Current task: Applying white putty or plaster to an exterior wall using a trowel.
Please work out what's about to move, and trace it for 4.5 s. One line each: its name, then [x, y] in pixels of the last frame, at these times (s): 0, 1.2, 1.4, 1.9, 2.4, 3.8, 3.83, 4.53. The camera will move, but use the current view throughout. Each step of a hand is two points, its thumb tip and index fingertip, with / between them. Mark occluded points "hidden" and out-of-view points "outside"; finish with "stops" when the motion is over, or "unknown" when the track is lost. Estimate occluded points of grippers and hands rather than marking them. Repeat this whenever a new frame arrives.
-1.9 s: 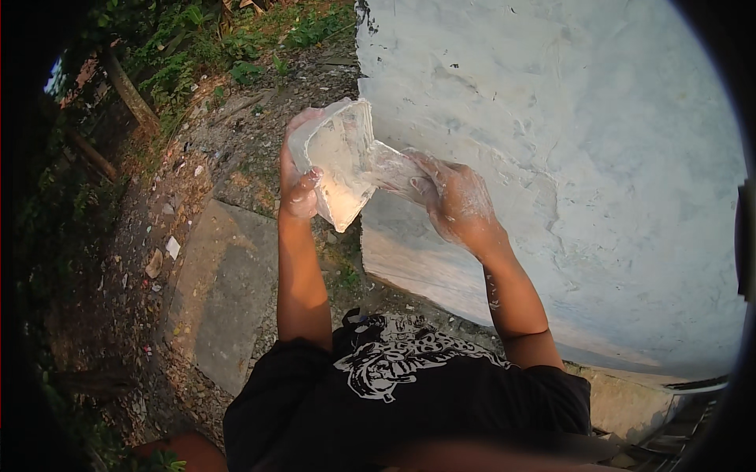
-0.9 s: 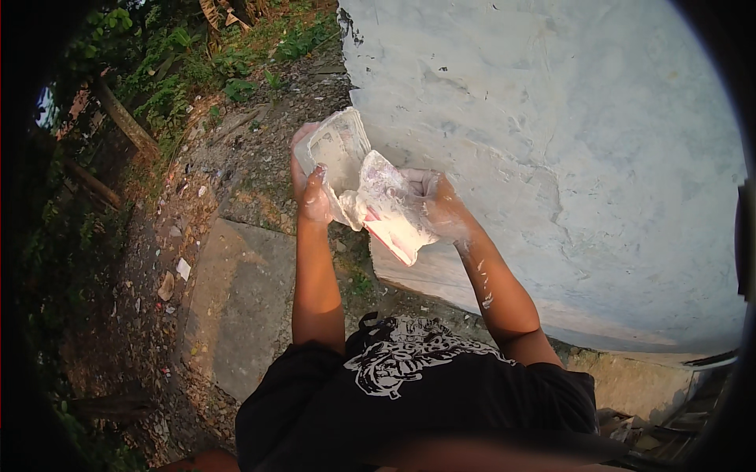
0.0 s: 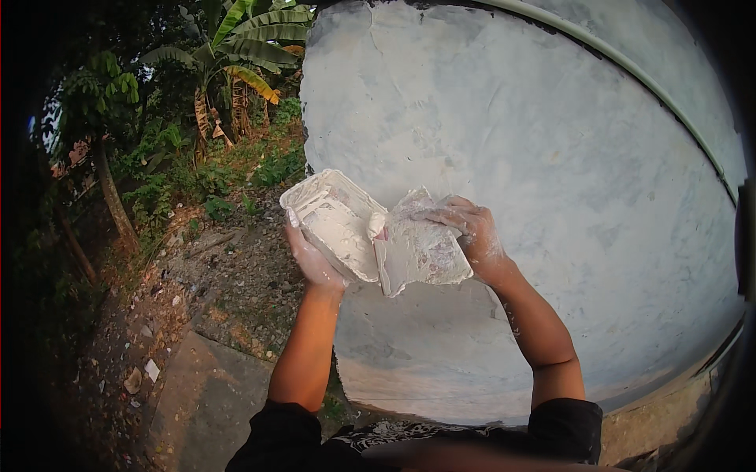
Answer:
rectangular plastic putty tub: [335, 224] [423, 63] [420, 68] [392, 65] [383, 79] [401, 95] [401, 95] [392, 99]
plaster-covered trowel: [418, 245] outside outside outside outside outside outside outside
left hand: [286, 210]/[321, 181] [359, 33]/[376, 20] [356, 39]/[373, 23] [342, 47]/[342, 32] [338, 63]/[329, 48] [363, 75]/[349, 55] [363, 74]/[349, 55] [359, 86]/[343, 63]
right hand: [434, 243]/[419, 211] outside outside outside outside outside outside outside

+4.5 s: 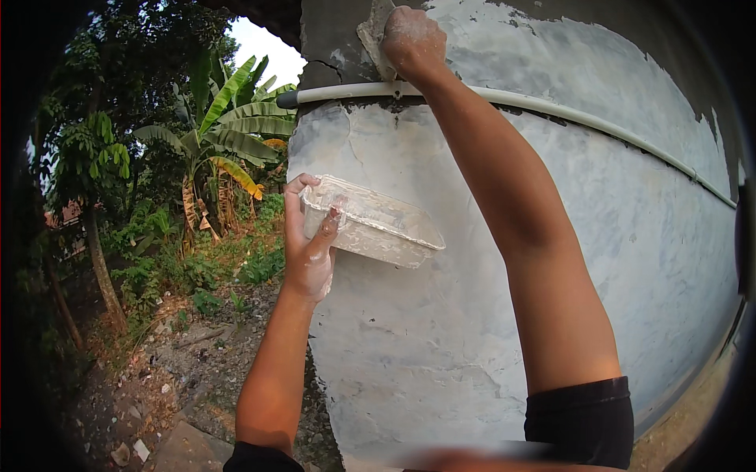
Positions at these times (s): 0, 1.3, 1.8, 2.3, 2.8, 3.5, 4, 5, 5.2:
rectangular plastic putty tub: [371, 222] [359, 221] [361, 226] [384, 217] [374, 214] [432, 191] [478, 167] [449, 129] [445, 135]
plaster-covered trowel: [376, 35] [489, 49] [416, 22] [430, 36] [583, 58] [576, 63] [503, 9] [569, 23] [514, 16]
left hand: [338, 213]/[321, 184] [319, 213]/[302, 185] [320, 217]/[300, 189] [344, 204]/[324, 186] [329, 202]/[310, 181] [392, 183]/[362, 150] [471, 167]/[414, 127] [423, 122]/[382, 99] [417, 128]/[382, 108]
right hand: [395, 36]/[399, 33] [491, 52]/[516, 48] [424, 9]/[440, 1] [439, 14]/[449, 10] [584, 55]/[596, 47] [578, 60]/[592, 63] [512, 7]/[520, 6] [564, 14]/[571, 22] [520, 10]/[533, 15]

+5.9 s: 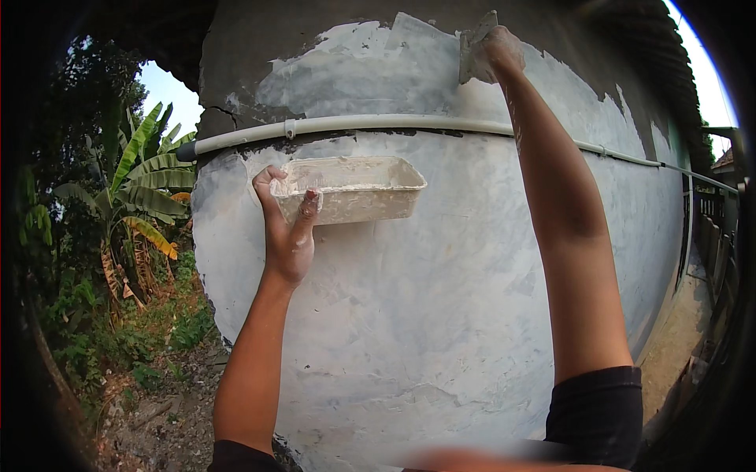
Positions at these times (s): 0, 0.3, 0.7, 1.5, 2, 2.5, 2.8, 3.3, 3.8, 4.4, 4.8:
rectangular plastic putty tub: [347, 190] [358, 163] [356, 165] [355, 165] [346, 159] [350, 160] [349, 163] [343, 165] [337, 166] [341, 170] [343, 170]
plaster-covered trowel: [476, 50] [405, 45] [485, 41] [490, 53] [442, 33] [492, 39] [387, 17] [485, 40] [421, 15] [400, 36] [314, 24]
left hand: [308, 188]/[285, 176] [315, 162]/[296, 148] [316, 177]/[294, 155] [312, 171]/[293, 153] [297, 165]/[290, 147] [304, 169]/[291, 146] [301, 174]/[290, 148] [292, 180]/[284, 152] [287, 179]/[281, 155] [291, 183]/[284, 159] [300, 186]/[282, 161]
right hand: [474, 40]/[486, 37] [412, 42]/[429, 38] [484, 39]/[502, 32] [492, 48]/[510, 44] [442, 27]/[453, 31] [495, 38]/[506, 34] [403, 1]/outside [497, 38]/[504, 31] [430, 16]/[441, 11] [411, 31]/[419, 26] [319, 20]/[334, 9]

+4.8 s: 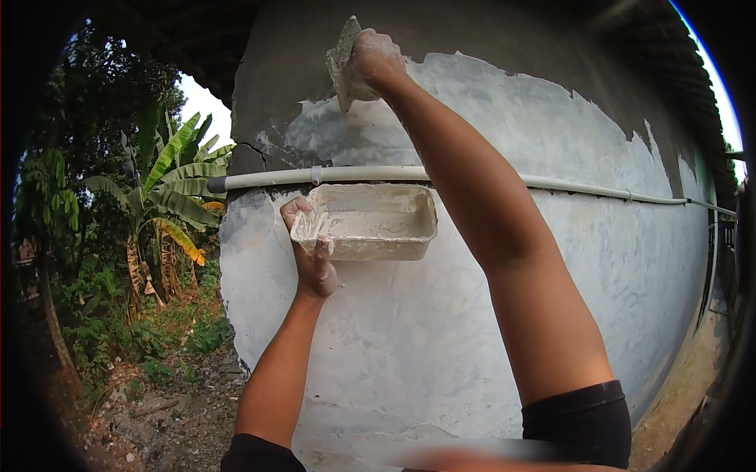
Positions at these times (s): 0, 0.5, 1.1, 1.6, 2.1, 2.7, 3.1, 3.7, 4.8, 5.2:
rectangular plastic putty tub: [366, 222] [364, 229] [368, 227] [369, 230] [367, 232] [321, 251] [299, 257] [296, 256] [303, 257] [302, 257]
plaster-covered trowel: [344, 64] [455, 63] [425, 64] [361, 60] [475, 72] [351, 70] [333, 81] [271, 99] [386, 72] [301, 72]
left hand: [323, 236]/[309, 206] [326, 246]/[304, 208] [335, 243]/[312, 208] [335, 245]/[312, 211] [327, 245]/[308, 213] [287, 289]/[271, 247] [258, 293]/[247, 258] [272, 291]/[249, 260] stops
right hand: [349, 60]/[363, 49] [462, 55]/[471, 52] [425, 60]/[438, 56] [368, 54]/[380, 49] [488, 68]/[495, 65] [356, 70]/[375, 54] [343, 81]/[353, 74] [279, 92]/[287, 83] [398, 68]/[407, 66] [314, 63]/[321, 59]

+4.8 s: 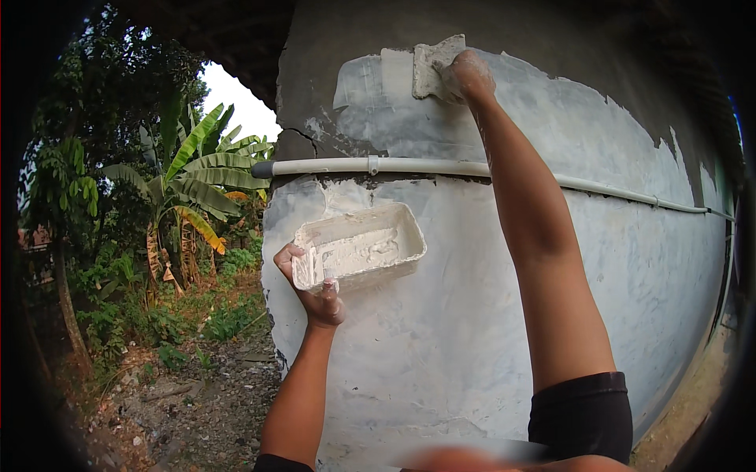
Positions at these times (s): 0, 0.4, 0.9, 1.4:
plaster-covered trowel: [436, 68] [353, 62] [450, 59] [414, 49]
right hand: [449, 65]/[456, 64] [367, 53]/[373, 51] [461, 55]/[467, 48] [422, 46]/[429, 41]

